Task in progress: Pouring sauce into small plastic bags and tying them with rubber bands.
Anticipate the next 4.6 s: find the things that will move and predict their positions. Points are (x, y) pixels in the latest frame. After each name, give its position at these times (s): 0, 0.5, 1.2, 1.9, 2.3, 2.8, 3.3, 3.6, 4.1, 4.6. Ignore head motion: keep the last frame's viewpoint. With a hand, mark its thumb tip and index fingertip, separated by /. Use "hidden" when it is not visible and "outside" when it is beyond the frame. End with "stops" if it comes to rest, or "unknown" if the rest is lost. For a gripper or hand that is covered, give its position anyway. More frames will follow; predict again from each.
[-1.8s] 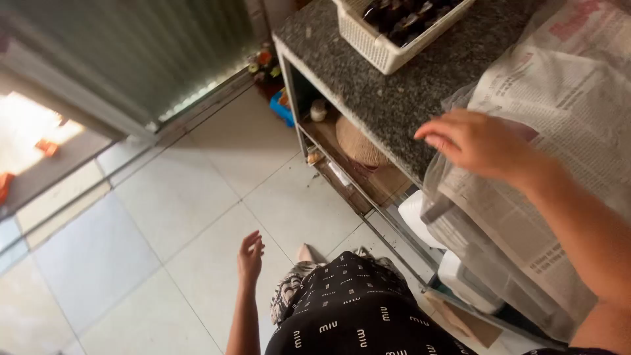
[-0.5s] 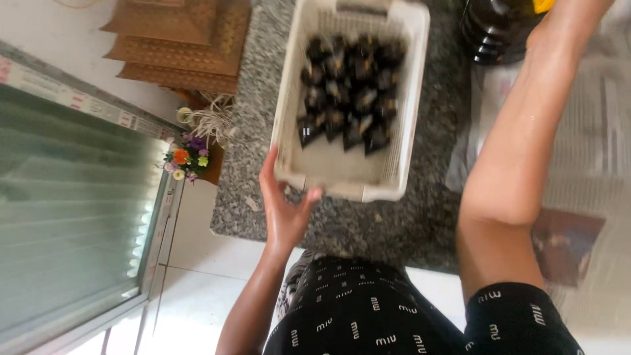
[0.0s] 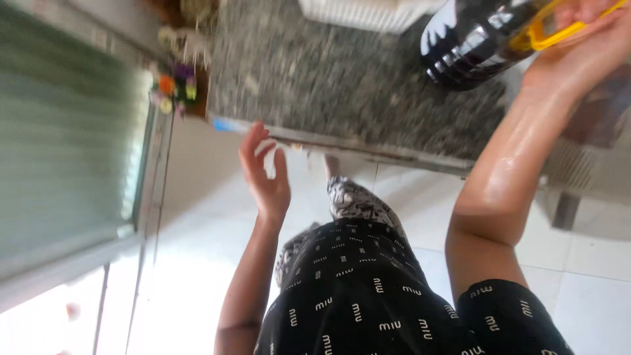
large sauce bottle with red cap and yellow handle: (498, 35) hidden hidden hidden hidden outside stops
pink plastic bag of supplies: hidden hidden (235, 86) (315, 208) (227, 296) hidden outside outside outside hidden
left hand: (279, 149)/(258, 128) (293, 280)/(289, 273) (263, 258)/(250, 255) (294, 281)/(282, 253) (281, 266)/(287, 257) (58, 153)/(44, 111) outside unknown
right hand: outside/(605, 20) (403, 106)/(407, 94) (254, 87)/(248, 66) (357, 184)/(356, 186) (307, 258)/(301, 259) (413, 37)/(417, 5) (536, 62)/(563, 32) (340, 21)/outside outside (424, 51)/outside

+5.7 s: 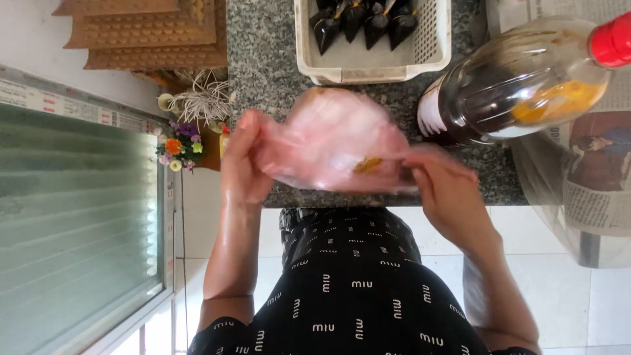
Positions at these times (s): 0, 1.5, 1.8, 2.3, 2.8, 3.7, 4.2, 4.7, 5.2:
large sauce bottle with red cap and yellow handle: (523, 84) (523, 84) (523, 84) (523, 84) (523, 84) (523, 84) (543, 94) (525, 91) (498, 98)
pink plastic bag of supplies: (335, 143) (332, 150) (335, 155) (373, 149) stops
small clear plastic bag: hidden hidden (336, 149) (380, 181) (389, 203) (415, 192) (423, 167) (404, 173) (383, 158)
left hand: (250, 122)/(257, 114) (310, 162)/(310, 149) (328, 168)/(302, 123) (370, 171)/(358, 158) (388, 175)/(395, 169) (416, 183)/(431, 169) (401, 167)/(427, 147) (386, 164)/(415, 147) (361, 160)/(380, 137)
right hand: (416, 173)/(410, 163) (333, 159)/(334, 138) (361, 159)/(364, 154) (365, 194)/(406, 139) (406, 179)/(410, 187) (409, 222)/(424, 209) outside outside (557, 138)/(564, 120)

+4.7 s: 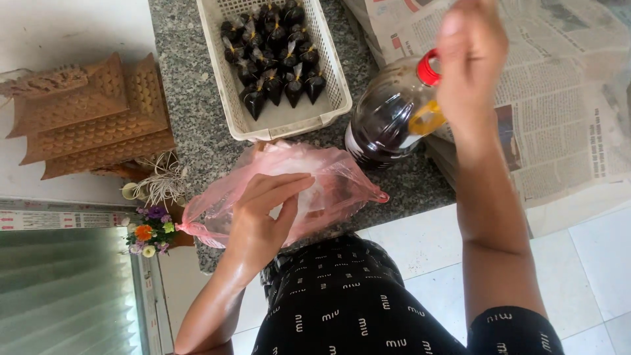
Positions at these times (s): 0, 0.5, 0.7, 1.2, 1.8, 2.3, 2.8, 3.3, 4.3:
large sauce bottle with red cap and yellow handle: (394, 110) (394, 118) (454, 141) (456, 159) (490, 209) (493, 199) (498, 195) (498, 193) (470, 148)
small clear plastic bag: (309, 200) (292, 194) (284, 195) (317, 187) (378, 176) (385, 167) (389, 167) (385, 167) (366, 149)
left hand: (294, 198)/(308, 178) (275, 200)/(282, 178) (266, 196)/(271, 176) (300, 185)/(313, 160) (371, 169)/(393, 154) (375, 162)/(398, 152) (378, 158)/(407, 157) (376, 159)/(407, 154) (349, 144)/(373, 126)
right hand: (444, 30)/(442, 47) (434, 137)/(436, 122) (490, 154)/(521, 135) (485, 166)/(536, 164) (497, 201)/(506, 174) (487, 196)/(489, 171) (491, 193)/(491, 166) (489, 191)/(490, 162) (510, 155)/(518, 144)

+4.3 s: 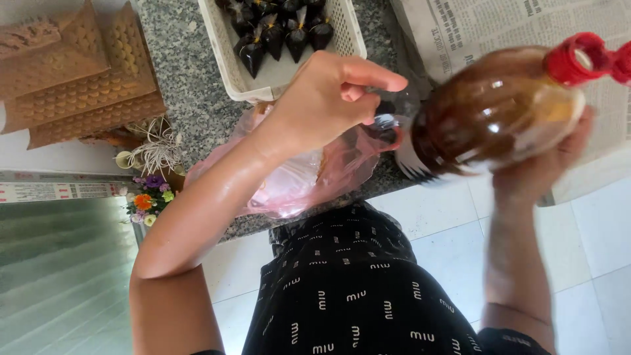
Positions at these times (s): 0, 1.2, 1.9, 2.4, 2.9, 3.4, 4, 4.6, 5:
large sauce bottle with red cap and yellow handle: (498, 110) (442, 87) stops
small clear plastic bag: (389, 111) (341, 143) (237, 176) (257, 196) (315, 214) (296, 135) (284, 118) (325, 217) (291, 145)
yellow rubber band: hidden hidden hidden hidden hidden (308, 158) hidden hidden (328, 159)
left hand: (370, 106)/(399, 84) (365, 145)/(345, 79) (238, 184)/(237, 176) (262, 212)/(254, 202) (303, 226)/(300, 219) (303, 150)/(297, 142) (298, 131)/(287, 121) (299, 183)/(310, 187) (278, 151)/(282, 137)
right hand: (548, 119)/(559, 106) (368, 122)/(375, 107) (276, 187)/(272, 179) (268, 180)/(267, 171) (312, 190)/(312, 188) (327, 169)/(324, 167) (290, 146)/(298, 137) (365, 168)/(363, 167) (390, 194)/(380, 189)

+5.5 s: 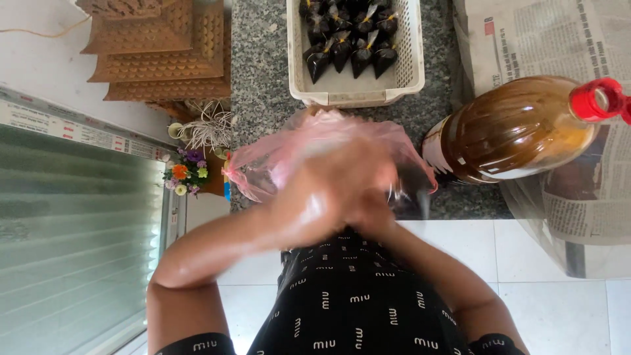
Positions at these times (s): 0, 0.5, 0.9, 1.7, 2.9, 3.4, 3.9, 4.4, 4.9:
pink plastic bag of supplies: (325, 153) (325, 153) (325, 153) (325, 153) (325, 153) (348, 169) (336, 166) (322, 159) (320, 157)
small clear plastic bag: (409, 187) (371, 179) (374, 189) (374, 156) (398, 83) (394, 80) stops
yellow rubber band: (390, 166) (393, 159) (393, 173) (388, 156) hidden hidden (401, 78) stops
left hand: (370, 182)/(379, 163) (369, 172)/(373, 156) (374, 176)/(376, 173) (360, 127)/(366, 124) (394, 69)/(406, 57) (401, 89)/(418, 50) (316, 198)/(316, 187) (326, 186)/(321, 157) (339, 237)/(340, 206)
right hand: (369, 180)/(366, 183) (384, 178)/(380, 180) (430, 171)/(423, 174) (371, 180)/(381, 159) (390, 211)/(389, 204) (389, 191)/(388, 174) (331, 187)/(339, 176) (374, 162)/(374, 159) (387, 185)/(383, 176)

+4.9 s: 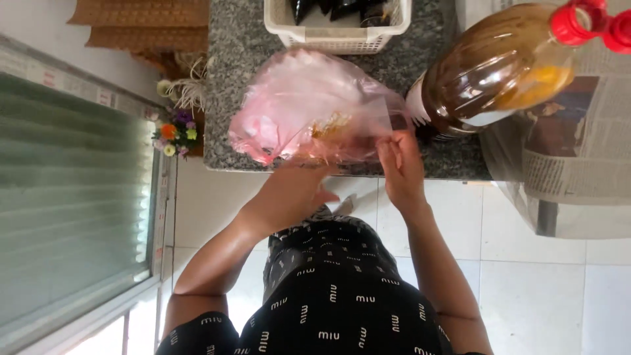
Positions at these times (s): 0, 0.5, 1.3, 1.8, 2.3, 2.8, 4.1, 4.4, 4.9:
large sauce bottle with red cap and yellow handle: (498, 71) (498, 71) (498, 71) (498, 71) (498, 71) (498, 71) (594, 200) (598, 201) (603, 206)
pink plastic bag of supplies: (315, 110) (349, 120) (354, 123) stops
small clear plastic bag: (385, 118) (394, 153) (387, 213) (409, 235) (409, 207) (438, 122) (477, 137) (481, 141) (484, 141)
left hand: (333, 200)/(336, 168) (340, 123)/(334, 83) (402, 180)/(416, 171) (409, 201)/(407, 194) (419, 188)/(413, 186) (413, 130)/(448, 112) (471, 123)/(490, 128) (476, 125)/(494, 130) (479, 124)/(493, 126)
right hand: (386, 149)/(382, 139) (397, 180)/(396, 180) (400, 188)/(393, 196) (426, 195)/(431, 204) (401, 223)/(428, 213) (568, 161)/(582, 150) (582, 185)/(609, 156) (588, 186)/(612, 160) (591, 190)/(612, 166)

